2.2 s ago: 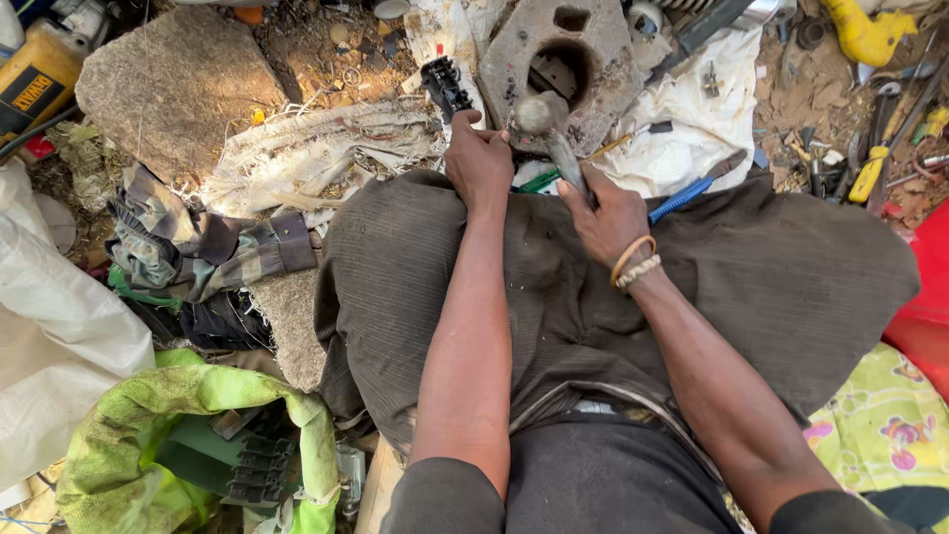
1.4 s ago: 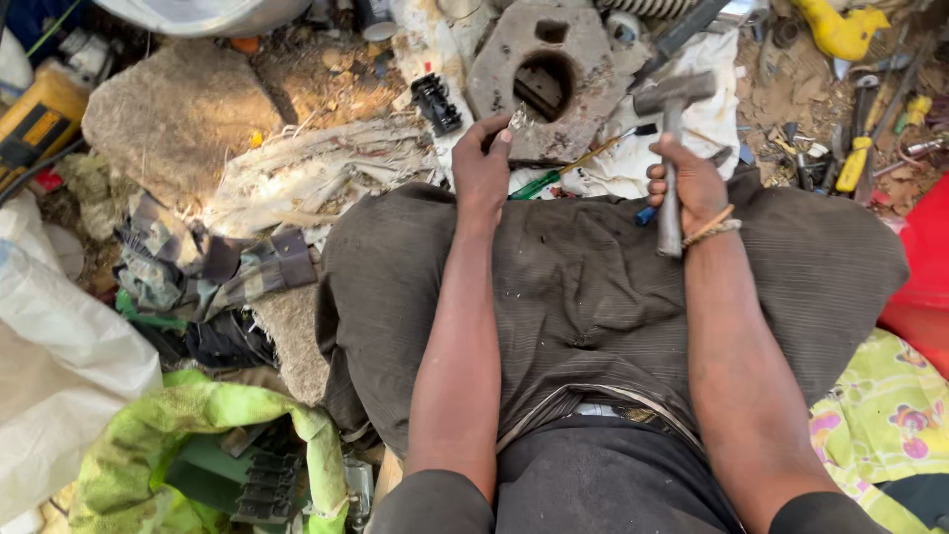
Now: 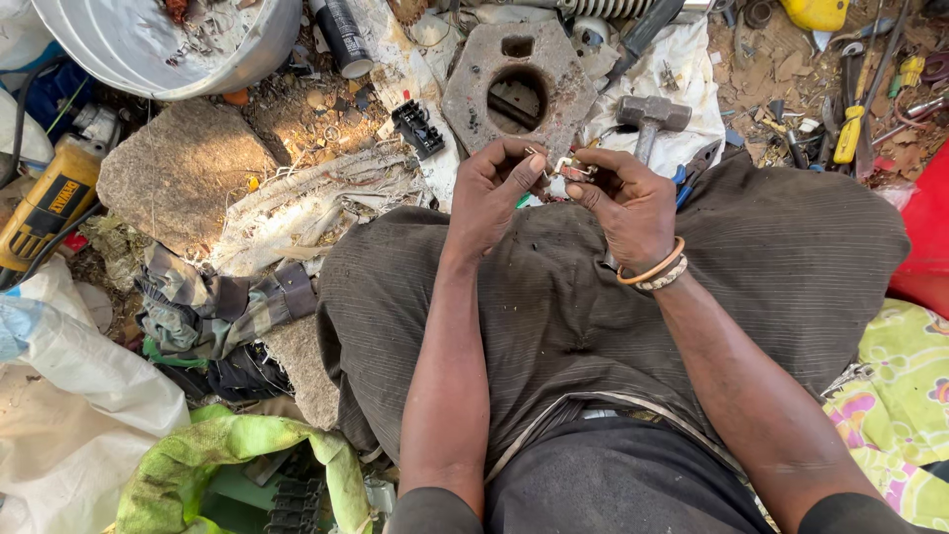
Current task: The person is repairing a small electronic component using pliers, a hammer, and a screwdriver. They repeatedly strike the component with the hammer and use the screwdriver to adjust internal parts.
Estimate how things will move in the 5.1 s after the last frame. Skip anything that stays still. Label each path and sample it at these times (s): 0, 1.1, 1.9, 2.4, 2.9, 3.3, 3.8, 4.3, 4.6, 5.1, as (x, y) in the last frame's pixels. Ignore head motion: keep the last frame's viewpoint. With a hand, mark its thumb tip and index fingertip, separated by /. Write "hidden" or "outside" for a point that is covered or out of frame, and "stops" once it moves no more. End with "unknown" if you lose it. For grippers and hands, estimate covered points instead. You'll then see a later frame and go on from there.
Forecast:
blue-handled pliers: (688, 178) (670, 205) (760, 98) (618, 141) (574, 165) (572, 165) (573, 183) stops
small metal component with wires: (564, 169) (489, 127) (493, 105) (505, 111) (517, 108) (518, 107) (507, 136) (506, 153) (508, 156) (516, 160)
left hand: (539, 158)/(545, 154) (442, 129)/(473, 122) (479, 125)/(493, 98) (488, 128)/(506, 101) (503, 129)/(515, 102) (509, 127)/(518, 99) (489, 133)/(487, 131) (508, 136)/(507, 154) (506, 131)/(504, 149) (506, 133)/(508, 166)
right hand: (572, 187)/(579, 153) (667, 182)/(712, 144) (749, 116)/(762, 77) (616, 180)/(595, 121) (563, 189)/(555, 165) (562, 190)/(571, 144) (558, 196)/(574, 165) (554, 203)/(569, 172) (552, 201)/(571, 170) (575, 193)/(575, 157)

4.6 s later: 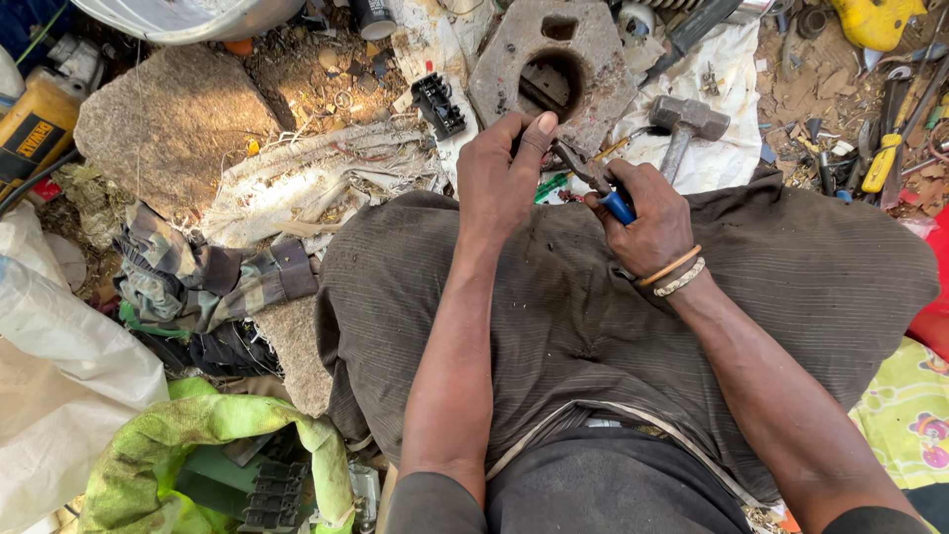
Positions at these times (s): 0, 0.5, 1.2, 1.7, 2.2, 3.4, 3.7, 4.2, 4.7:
blue-handled pliers: (605, 191) (611, 190) (589, 206) (593, 220) stops
small metal component with wires: (549, 145) (553, 149) (548, 138) (589, 152) (605, 153) (599, 168) (599, 176) (599, 168) (602, 163)
left hand: (551, 119)/(544, 137) (547, 118)/(542, 154) (533, 123)/(554, 100) (573, 144)/(587, 112) (593, 176)/(592, 156) (597, 182)/(594, 137) (583, 153)/(588, 131) (583, 147)/(601, 165) (585, 155)/(602, 158)
right hand: (587, 197)/(612, 166) (612, 191)/(619, 154) (584, 190)/(606, 172) (602, 178)/(601, 164) (616, 170)/(619, 157) (642, 177)/(626, 171) (611, 189)/(618, 177) (607, 174)/(631, 168) (632, 162)/(623, 163)

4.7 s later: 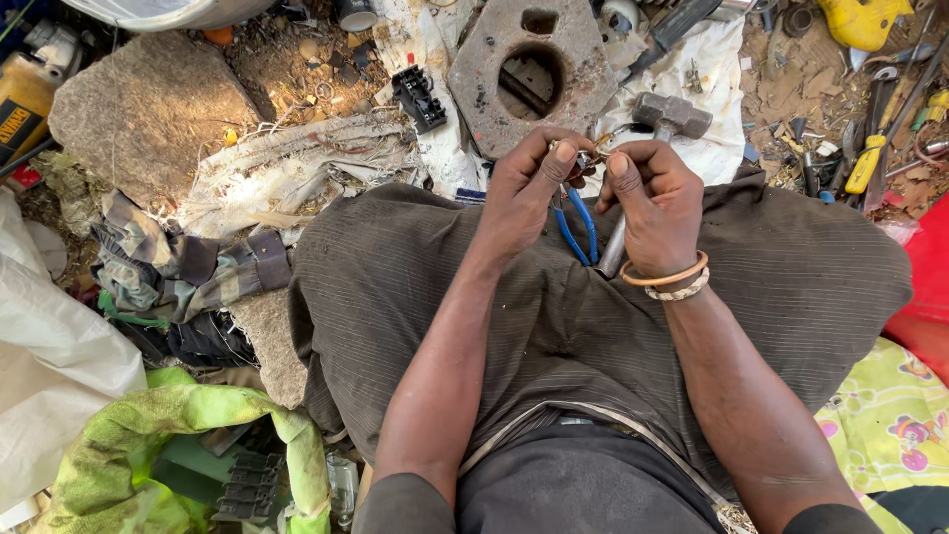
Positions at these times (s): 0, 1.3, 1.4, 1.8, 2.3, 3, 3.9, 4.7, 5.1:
small metal component with wires: (587, 157) (590, 165) (594, 154) (591, 141) (603, 166) (599, 160) (586, 150) (588, 171) (605, 150)
left hand: (570, 149)/(588, 152) (596, 163)/(583, 146) (592, 161)/(584, 146) (582, 155)/(584, 140) (593, 181)/(593, 135) (583, 150)/(593, 153) (582, 153)/(585, 136) (587, 150)/(581, 138) (599, 143)/(586, 165)
right hand: (617, 157)/(609, 158) (602, 185)/(615, 169) (595, 188)/(608, 174) (622, 171)/(611, 171) (627, 168)/(617, 178) (624, 168)/(626, 151) (628, 178)/(596, 197) (647, 193)/(611, 166) (626, 165)/(615, 170)

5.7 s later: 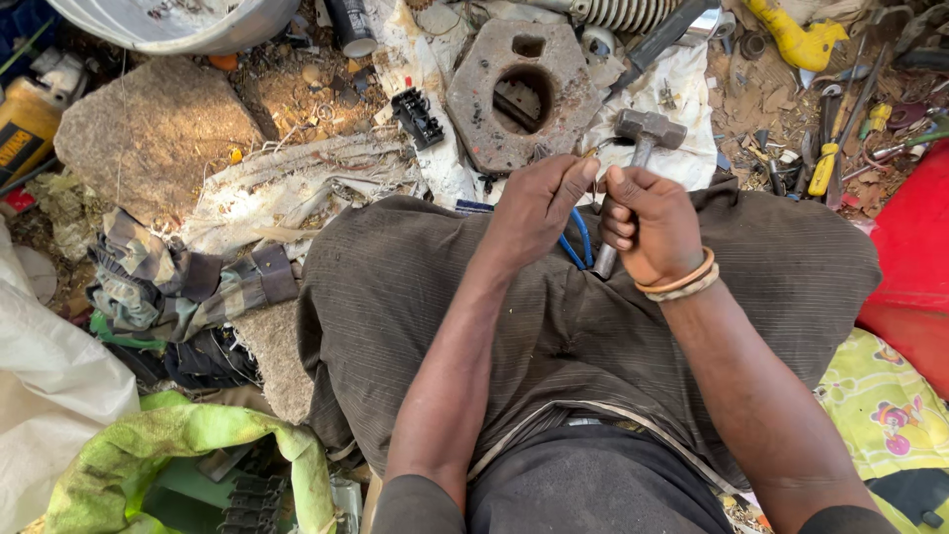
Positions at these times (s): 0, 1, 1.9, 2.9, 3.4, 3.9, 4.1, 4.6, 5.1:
blue-handled pliers: (574, 231) (574, 231) (574, 231) (574, 231) (574, 231) (574, 231) (574, 231) (574, 231) (560, 192)
small metal component with wires: (599, 175) (579, 173) (501, 125) (512, 136) (573, 145) (584, 141) (581, 150) (578, 155) (537, 137)
left hand: (593, 167)/(584, 188) (574, 153)/(571, 166) (492, 119)/(508, 114) (490, 124)/(518, 117) (561, 163)/(561, 143) (563, 161)/(568, 145) (557, 157)/(563, 146) (562, 150)/(568, 138) (530, 136)/(536, 111)
right hand: (614, 169)/(600, 181) (608, 170)/(603, 172) (661, 155)/(595, 163) (524, 159)/(523, 127) (592, 163)/(594, 139) (590, 172)/(594, 126) (590, 177)/(605, 121) (601, 162)/(598, 152) (550, 218)/(574, 204)

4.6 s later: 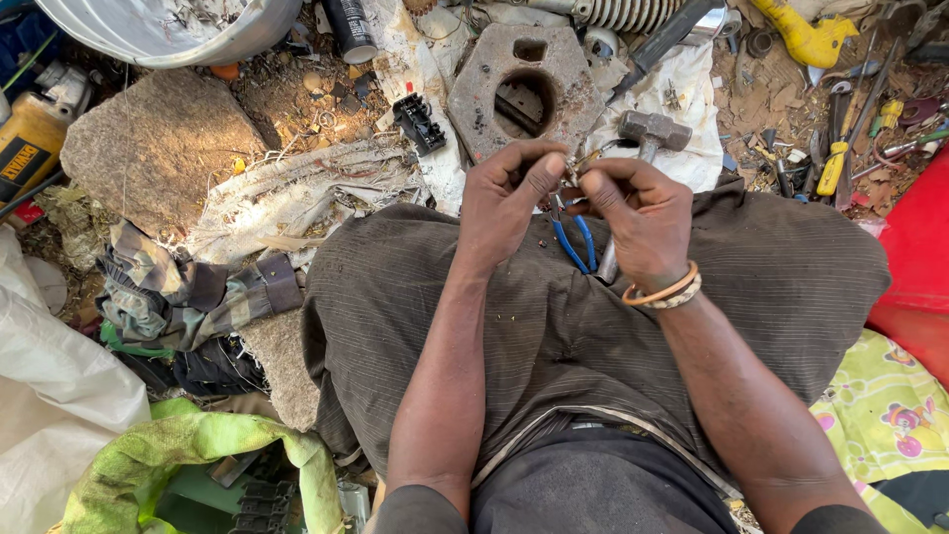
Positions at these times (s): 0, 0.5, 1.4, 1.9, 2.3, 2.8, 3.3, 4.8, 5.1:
blue-handled pliers: (569, 230) (558, 204) (609, 197) (603, 194) (604, 203) (577, 220) (590, 221) (622, 231) (608, 235)
small metal component with wires: (572, 169) (531, 151) (538, 156) (538, 156) (543, 151) (550, 160) (554, 165) (576, 197) (554, 188)
left hand: (555, 165)/(562, 152) (523, 150)/(530, 125) (528, 141)/(534, 137) (527, 141)/(544, 135) (535, 151)/(556, 135) (534, 155)/(565, 145) (549, 156)/(569, 154) (576, 204)/(575, 182) (551, 191)/(553, 164)
right hand: (596, 175)/(592, 165) (548, 229)/(572, 214) (605, 206)/(594, 170) (618, 206)/(591, 163) (612, 208)/(611, 173) (553, 236)/(570, 226) (565, 234)/(586, 226) (600, 237)/(602, 201) (585, 242)/(599, 218)

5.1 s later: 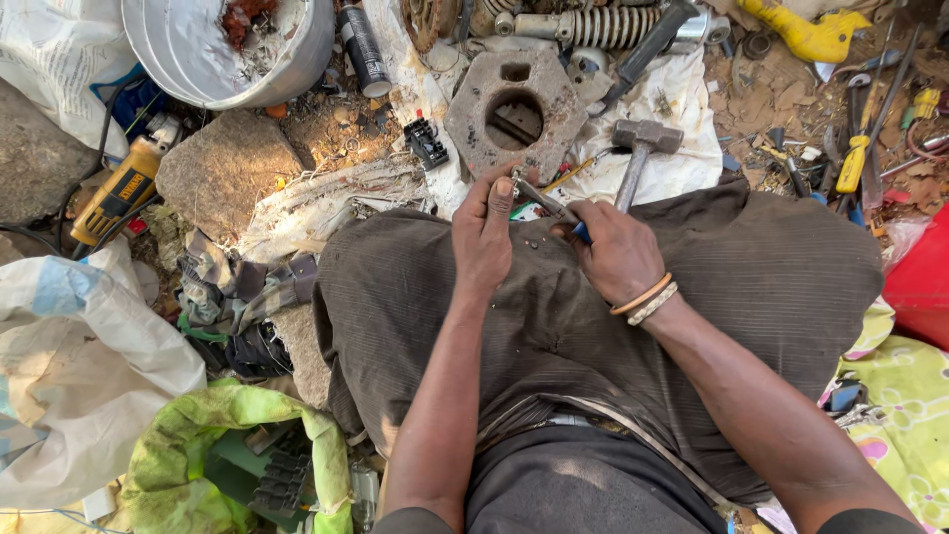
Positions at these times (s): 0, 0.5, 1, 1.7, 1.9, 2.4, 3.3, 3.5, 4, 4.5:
blue-handled pliers: (565, 217) (566, 230) (566, 258) (582, 226) (572, 231) (563, 244) (596, 271) (592, 260) (584, 239) (586, 235)
small metal component with wires: (515, 177) (527, 183) (536, 192) (524, 190) (530, 191) (526, 198) (577, 221) (526, 190) (525, 201) (520, 209)
left hand: (506, 176)/(519, 157) (503, 171)/(535, 170) (513, 189)/(541, 184) (508, 193)/(521, 174) (513, 192)/(532, 175) (504, 182)/(536, 179) (545, 202)/(583, 214) (499, 185)/(538, 185) (502, 201)/(532, 189) (510, 198)/(527, 213)
right hand: (556, 228)/(573, 207) (545, 246)/(553, 240) (554, 265)/(559, 289) (570, 245)/(574, 227) (561, 254)/(556, 240) (544, 269)/(556, 267) (628, 300)/(610, 330) (589, 285)/(568, 251) (559, 249)/(568, 251) (557, 241)/(573, 228)

